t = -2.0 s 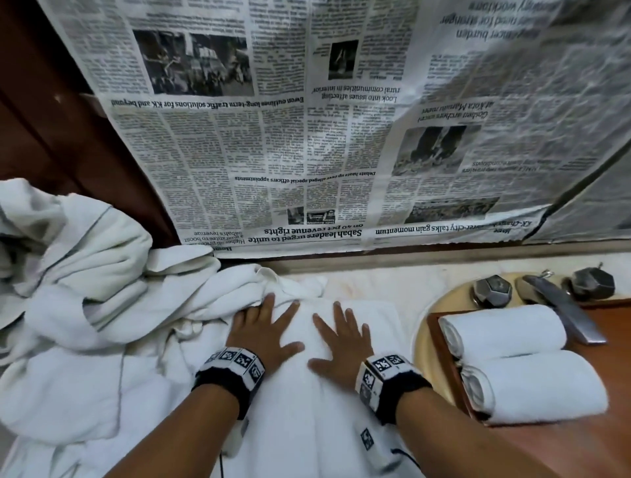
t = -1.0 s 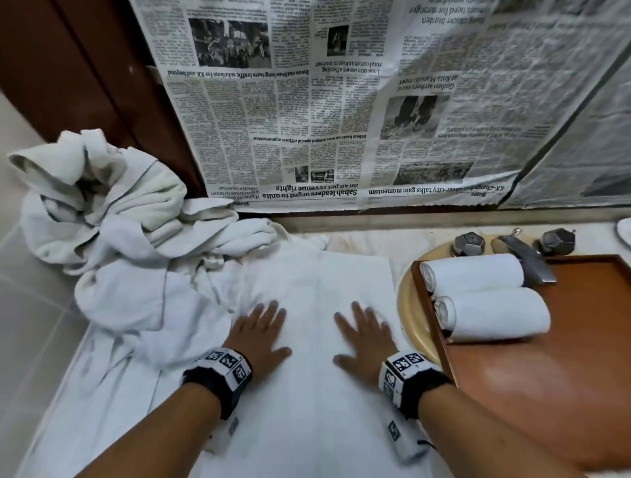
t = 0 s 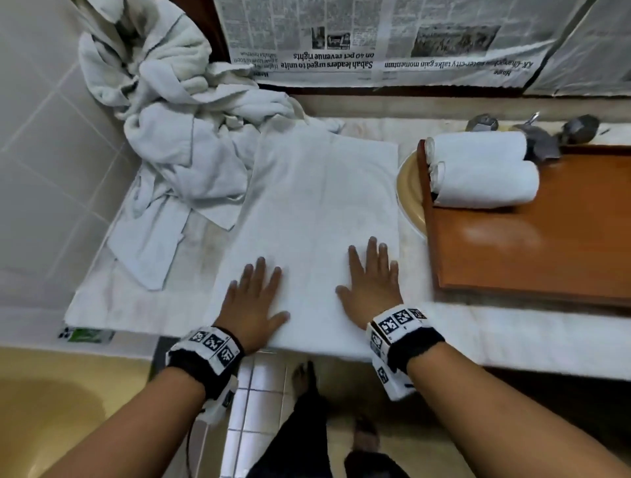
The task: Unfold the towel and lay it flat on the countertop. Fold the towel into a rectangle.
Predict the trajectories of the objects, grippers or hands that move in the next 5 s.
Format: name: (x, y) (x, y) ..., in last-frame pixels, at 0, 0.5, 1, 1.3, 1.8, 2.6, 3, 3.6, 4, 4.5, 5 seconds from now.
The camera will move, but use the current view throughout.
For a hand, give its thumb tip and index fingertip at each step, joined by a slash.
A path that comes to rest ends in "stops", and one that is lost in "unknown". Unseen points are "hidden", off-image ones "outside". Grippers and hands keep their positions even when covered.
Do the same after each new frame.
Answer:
white hand towel: (317, 246) (302, 258) (296, 257) (297, 262) (308, 252) (307, 242) (307, 237) (313, 232) (309, 239) (311, 251) (313, 263)
left hand: (291, 313)/(275, 269) (272, 337)/(274, 291) (252, 323)/(249, 281) (240, 315)/(240, 276) (257, 302)/(240, 262) (289, 235)/(291, 198) (299, 191)/(304, 161) (290, 156)/(279, 129) (278, 201)/(269, 170) (269, 264)/(258, 227) (259, 312)/(243, 274)
right hand: (339, 285)/(353, 247) (307, 323)/(327, 287) (306, 325)/(330, 294) (341, 326)/(363, 295) (364, 306)/(386, 272) (314, 242)/(325, 210) (307, 204)/(321, 175) (331, 186)/(348, 162) (338, 228)/(351, 195) (350, 283)/(362, 244) (359, 324)/(386, 285)

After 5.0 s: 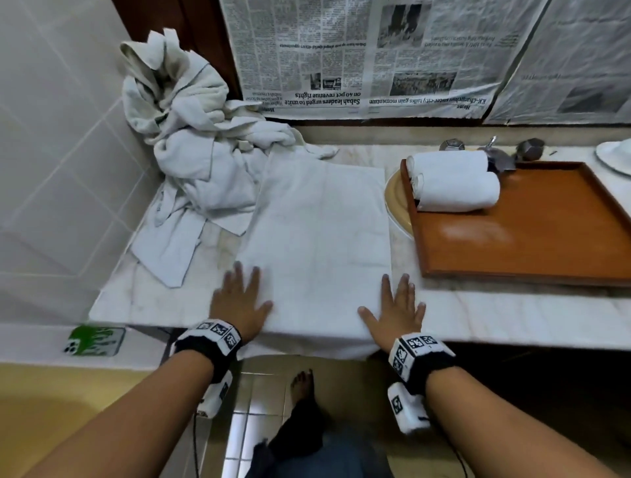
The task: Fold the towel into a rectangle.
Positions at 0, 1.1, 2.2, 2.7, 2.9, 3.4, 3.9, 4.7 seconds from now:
white hand towel: (317, 256) (319, 262) (312, 260) (316, 255) (319, 252) (318, 261) (320, 287) (314, 295)
left hand: (270, 301)/(255, 269) (296, 317)/(285, 278) (292, 262)/(290, 232) (297, 221)/(299, 197) (283, 204)/(277, 177) (274, 187)/(274, 185) (271, 237)/(275, 233) (281, 261)/(274, 251)
right hand: (359, 308)/(381, 274) (355, 310)/(374, 277) (314, 259)/(325, 229) (319, 224)/(324, 199) (346, 203)/(349, 188) (359, 199)/(363, 198) (374, 237)/(379, 229) (356, 285)/(337, 283)

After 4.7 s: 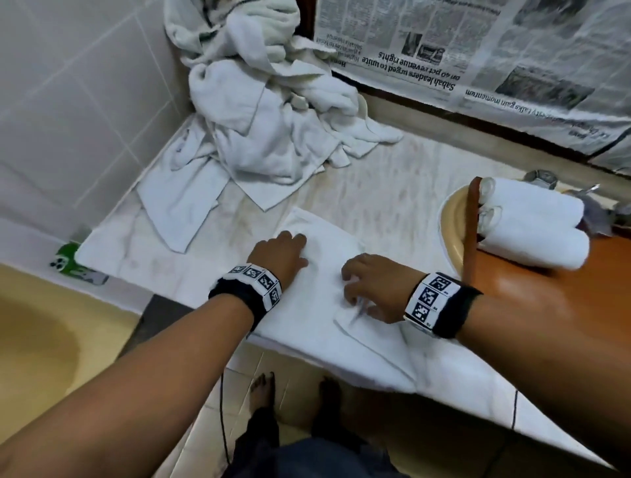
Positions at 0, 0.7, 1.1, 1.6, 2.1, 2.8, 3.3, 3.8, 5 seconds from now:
white hand towel: (330, 310) (304, 303) (301, 297) (296, 303) (298, 306) (287, 299) (284, 298) (286, 299) (385, 245)
left hand: (304, 259)/(298, 242) (374, 320)/(352, 340) (318, 315)/(315, 320) (246, 360)/(257, 353) (281, 313)/(267, 297) (249, 284)/(238, 293) (288, 231)/(285, 211) (284, 240)/(283, 234) (388, 123)/(396, 128)
right hand: (381, 316)/(361, 306) (340, 261)/(337, 257) (333, 263)/(338, 251) (329, 257)/(337, 246) (326, 257)/(335, 246) (294, 229)/(303, 231) (293, 226)/(301, 227) (317, 265)/(327, 256) (458, 150)/(460, 152)

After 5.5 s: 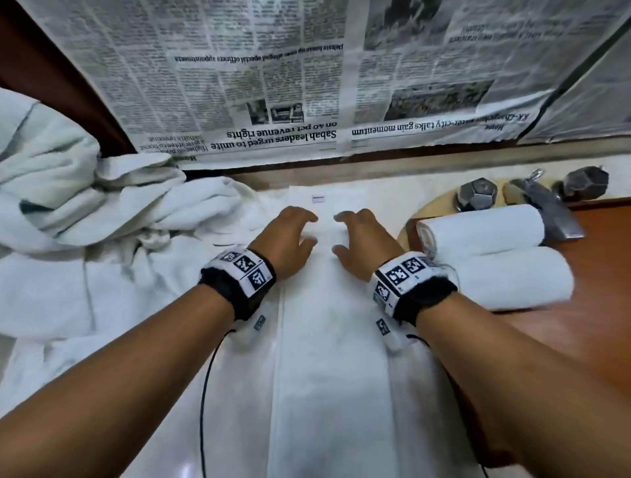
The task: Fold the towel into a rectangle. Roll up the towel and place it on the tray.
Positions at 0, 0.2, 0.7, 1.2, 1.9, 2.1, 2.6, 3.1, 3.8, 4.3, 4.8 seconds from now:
white hand towel: (330, 340) (333, 355) (334, 397) (348, 470) outside outside (341, 405) (341, 373) (349, 392) (350, 389) (346, 376)
left hand: (314, 238)/(313, 215) (315, 332)/(319, 290) (275, 434)/(261, 382) outside outside outside (314, 442)/(303, 448) (309, 352)/(312, 344) (312, 326)/(293, 343) (309, 292)/(301, 292) (294, 268)/(284, 276)
right hand: (335, 246)/(338, 218) (331, 329)/(327, 295) (367, 438)/(363, 379) outside outside outside (377, 419)/(406, 445) (371, 343)/(376, 343) (365, 311)/(380, 303) (360, 285)/(371, 285) (374, 273)/(372, 265)

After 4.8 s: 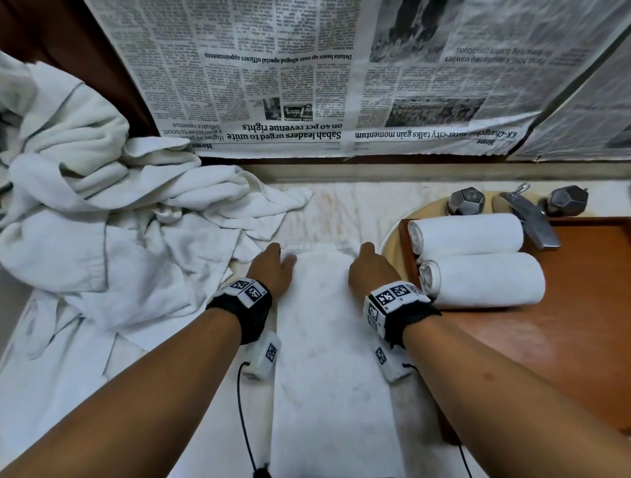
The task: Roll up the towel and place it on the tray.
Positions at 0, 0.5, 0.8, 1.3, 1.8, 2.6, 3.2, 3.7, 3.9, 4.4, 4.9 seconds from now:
white hand towel: (330, 357) (329, 361) (327, 359) (329, 375) (332, 407) (345, 463) (348, 452) (342, 452) (339, 450) (347, 459) (338, 472)
left hand: (292, 254)/(282, 260) (300, 297)/(293, 262) (302, 324)/(292, 281) (313, 407)/(318, 364) outside outside outside outside outside outside outside
right hand: (365, 264)/(364, 257) (343, 293)/(348, 258) (338, 345)/(349, 299) (357, 421)/(356, 375) outside outside outside outside outside outside outside

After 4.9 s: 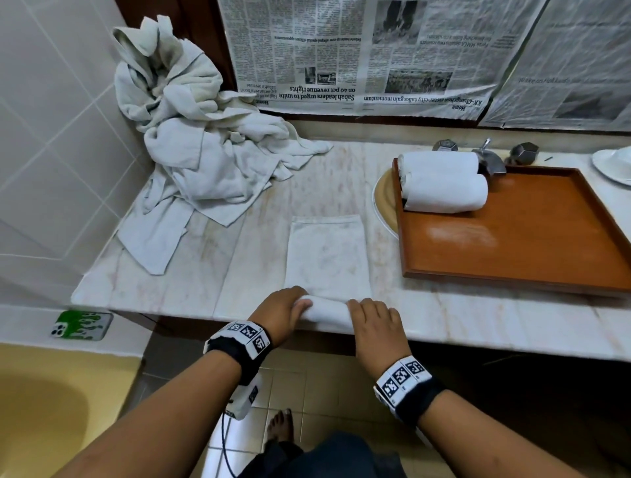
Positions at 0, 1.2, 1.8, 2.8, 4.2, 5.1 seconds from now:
white hand towel: (327, 278) (325, 289) (325, 289) (325, 298) (320, 298) (313, 265)
left hand: (309, 297)/(302, 305) (335, 335)/(307, 314) (324, 303)/(309, 297) (319, 316)/(309, 301) (304, 335)/(307, 282) (314, 252)/(305, 282)
right hand: (361, 349)/(354, 314) (343, 324)/(342, 299) (349, 326)/(345, 297) (343, 336)/(337, 304) (349, 304)/(344, 282) (318, 293)/(338, 272)

